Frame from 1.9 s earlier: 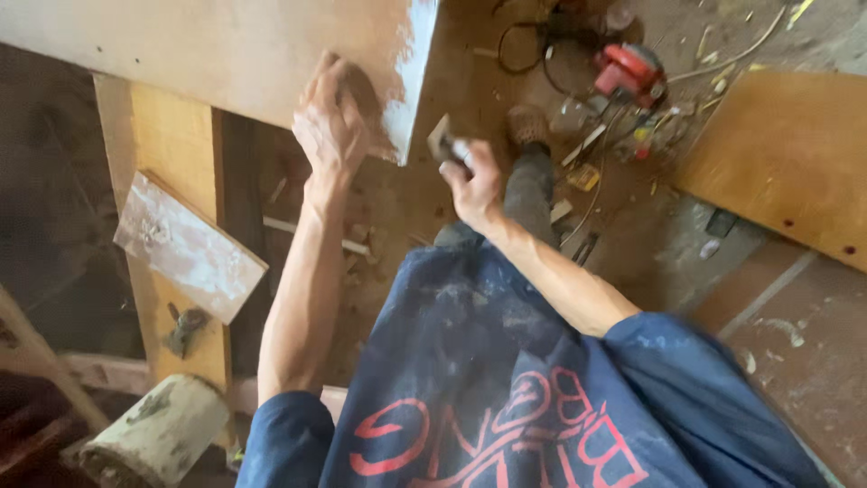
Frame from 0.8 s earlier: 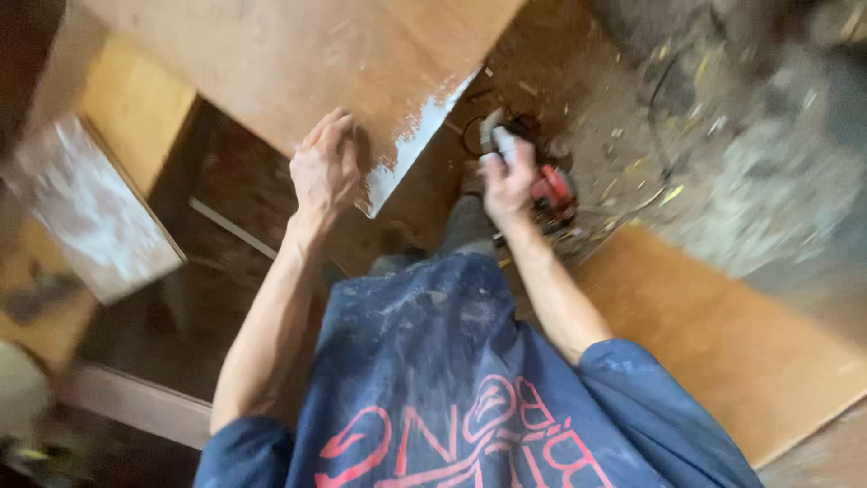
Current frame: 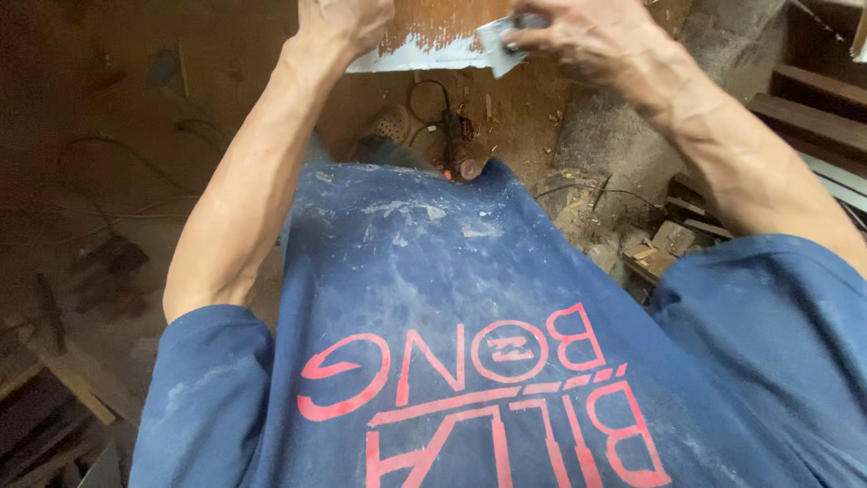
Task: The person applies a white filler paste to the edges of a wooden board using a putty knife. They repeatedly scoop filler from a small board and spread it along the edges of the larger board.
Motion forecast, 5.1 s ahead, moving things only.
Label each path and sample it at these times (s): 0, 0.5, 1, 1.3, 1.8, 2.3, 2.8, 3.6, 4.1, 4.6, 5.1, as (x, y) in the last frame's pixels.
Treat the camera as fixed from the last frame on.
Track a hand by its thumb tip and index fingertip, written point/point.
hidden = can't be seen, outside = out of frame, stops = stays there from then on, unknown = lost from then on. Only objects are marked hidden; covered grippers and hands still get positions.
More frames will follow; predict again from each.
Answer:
metal putty knife with dark handle: (507, 41) (475, 52) (496, 102) (487, 90) (478, 84) (455, 102) (431, 105) (416, 124) (494, 21) outside outside
left hand: (371, 1)/(368, 14) outside outside outside outside outside outside outside outside outside outside
right hand: (558, 47)/(509, 39) (510, 50)/(482, 45) (482, 120)/(506, 96) (467, 103)/(497, 89) (463, 102)/(484, 88) (446, 111)/(466, 96) (418, 112)/(436, 104) (411, 134)/(430, 119) (544, 45)/(499, 20) outside outside

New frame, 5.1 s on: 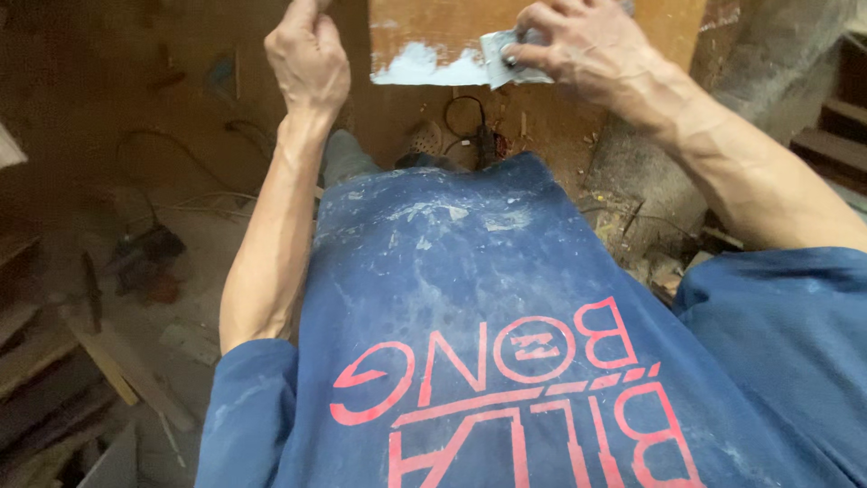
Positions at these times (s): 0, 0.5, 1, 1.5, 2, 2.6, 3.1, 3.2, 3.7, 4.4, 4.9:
metal putty knife with dark handle: (505, 57) (488, 77) (624, 42) (510, 87) (510, 76) (467, 94) (442, 113) (428, 125) (467, 132) outside outside
left hand: (316, 15)/outside (327, 8)/outside outside outside outside outside outside outside outside outside outside
right hand: (554, 57)/(510, 54) (533, 71)/(491, 67) (600, 84)/(604, 50) (489, 102)/(520, 88) (487, 89)/(517, 82) (441, 111)/(466, 106) (424, 127)/(445, 118) (413, 137)/(433, 126) (441, 139)/(455, 111) outside unknown

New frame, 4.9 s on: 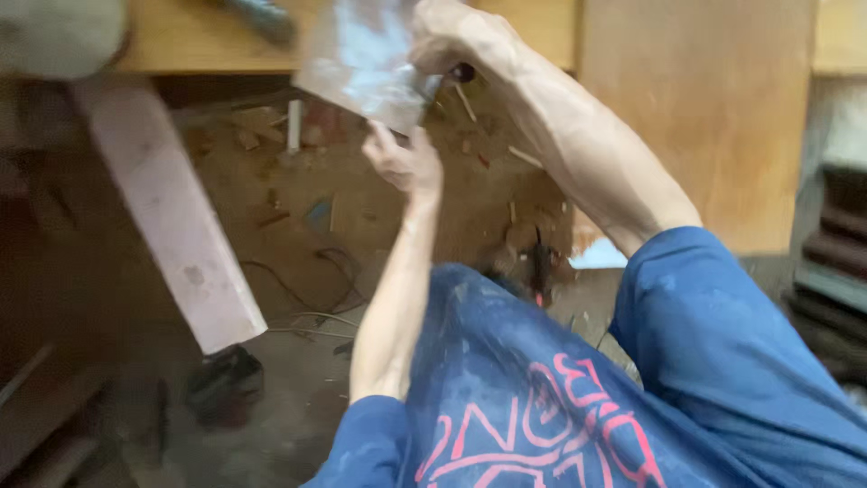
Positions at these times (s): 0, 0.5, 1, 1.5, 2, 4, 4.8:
metal putty knife with dark handle: (538, 89) (695, 188) (659, 205) (657, 200) (684, 202) hidden (634, 208)
left hand: (417, 129)/(369, 120) (502, 158)/(507, 130) (566, 156)/(569, 151) unknown

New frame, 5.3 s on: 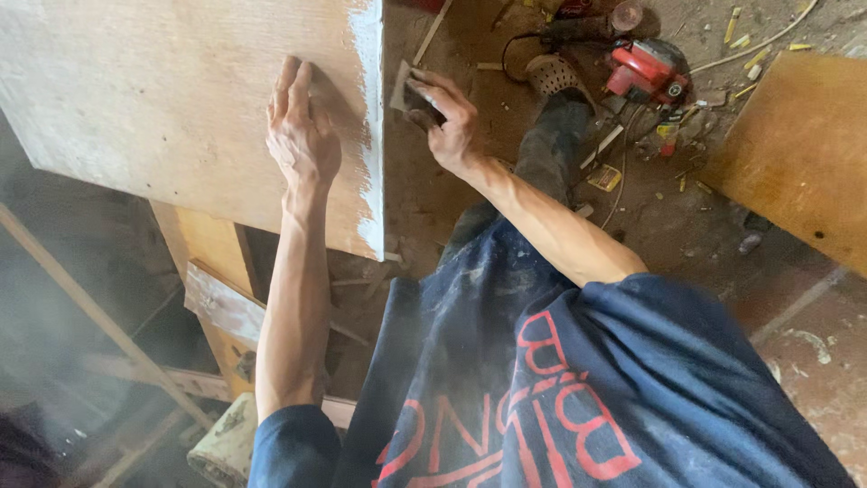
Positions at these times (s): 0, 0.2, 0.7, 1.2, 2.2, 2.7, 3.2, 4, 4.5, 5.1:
metal putty knife with dark handle: (410, 91) (408, 83) (412, 68) (434, 18) (231, 222) (222, 265) (244, 262) (295, 258) (345, 158) (352, 143)
left hand: (312, 103)/(307, 66) (317, 100)/(312, 65) (323, 98)/(319, 62) (329, 102)/(326, 64) (263, 247)/(249, 242) (298, 286)/(277, 299) (291, 291)/(276, 291) (247, 268)/(226, 262) (273, 182)/(241, 162) (267, 182)/(234, 164)
right hand: (408, 106)/(409, 80) (406, 104)/(410, 78) (413, 95)/(417, 63) (438, 31)/(435, 4) (248, 237)/(248, 220) (229, 263)/(227, 259) (251, 263)/(246, 258) (299, 274)/(288, 246) (345, 182)/(350, 148) (354, 155)/(352, 131)

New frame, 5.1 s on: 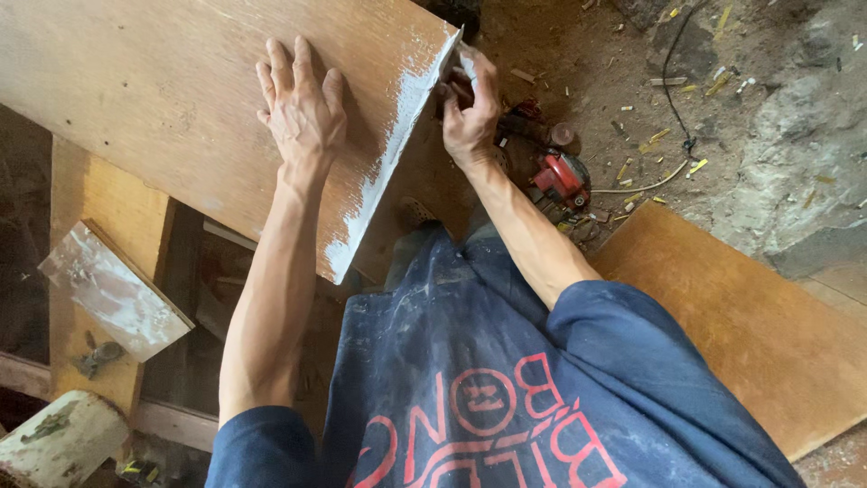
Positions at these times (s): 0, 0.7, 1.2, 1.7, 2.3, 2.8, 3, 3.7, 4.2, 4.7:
metal putty knife with dark handle: (454, 68) (469, 54) outside (384, 64) (363, 89) outside (368, 44) outside outside (429, 14)
left hand: (335, 73)/(298, 37) (337, 75)/(303, 39) (304, 119)/(289, 94) (301, 112)/(308, 113) (295, 110)/(306, 122) (296, 117)/(304, 121) (295, 119)/(293, 110) (289, 100)/(277, 65) (293, 64)/(286, 27) (292, 50)/(284, 18)
right hand: (447, 83)/(463, 53) (460, 87)/(481, 53) outside (402, 24)/(378, 69) (374, 53)/(359, 88) outside (403, 8)/(373, 41) outside outside (420, 43)/(432, 12)

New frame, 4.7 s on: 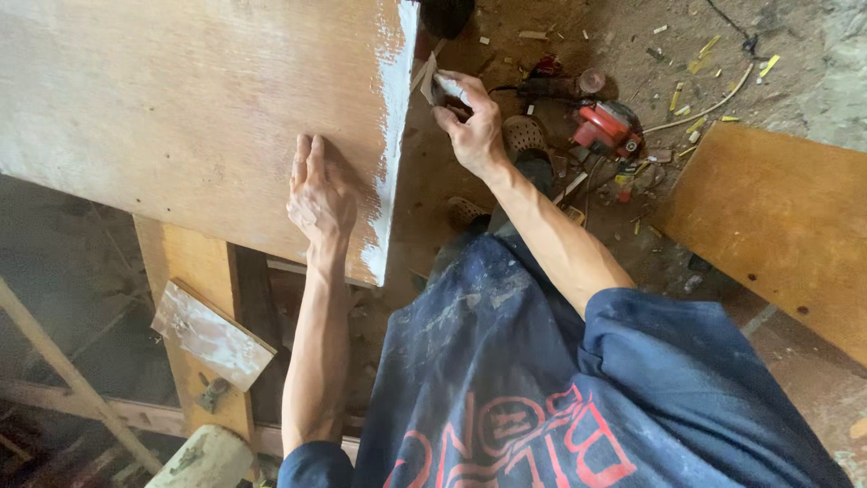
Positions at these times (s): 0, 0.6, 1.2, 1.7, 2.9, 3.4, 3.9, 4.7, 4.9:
metal putty knife with dark handle: (435, 83) (429, 93) (428, 168) (433, 172) (337, 194) (311, 141) (300, 131) (303, 125) (328, 159)
right hand: (433, 109)/(436, 81) (427, 119)/(431, 91) (421, 180)/(423, 156) (421, 185)/(428, 161) (329, 160)/(334, 193) (307, 113)/(310, 137) (292, 99)/(299, 131) (305, 83)/(308, 120) (323, 122)/(323, 154)

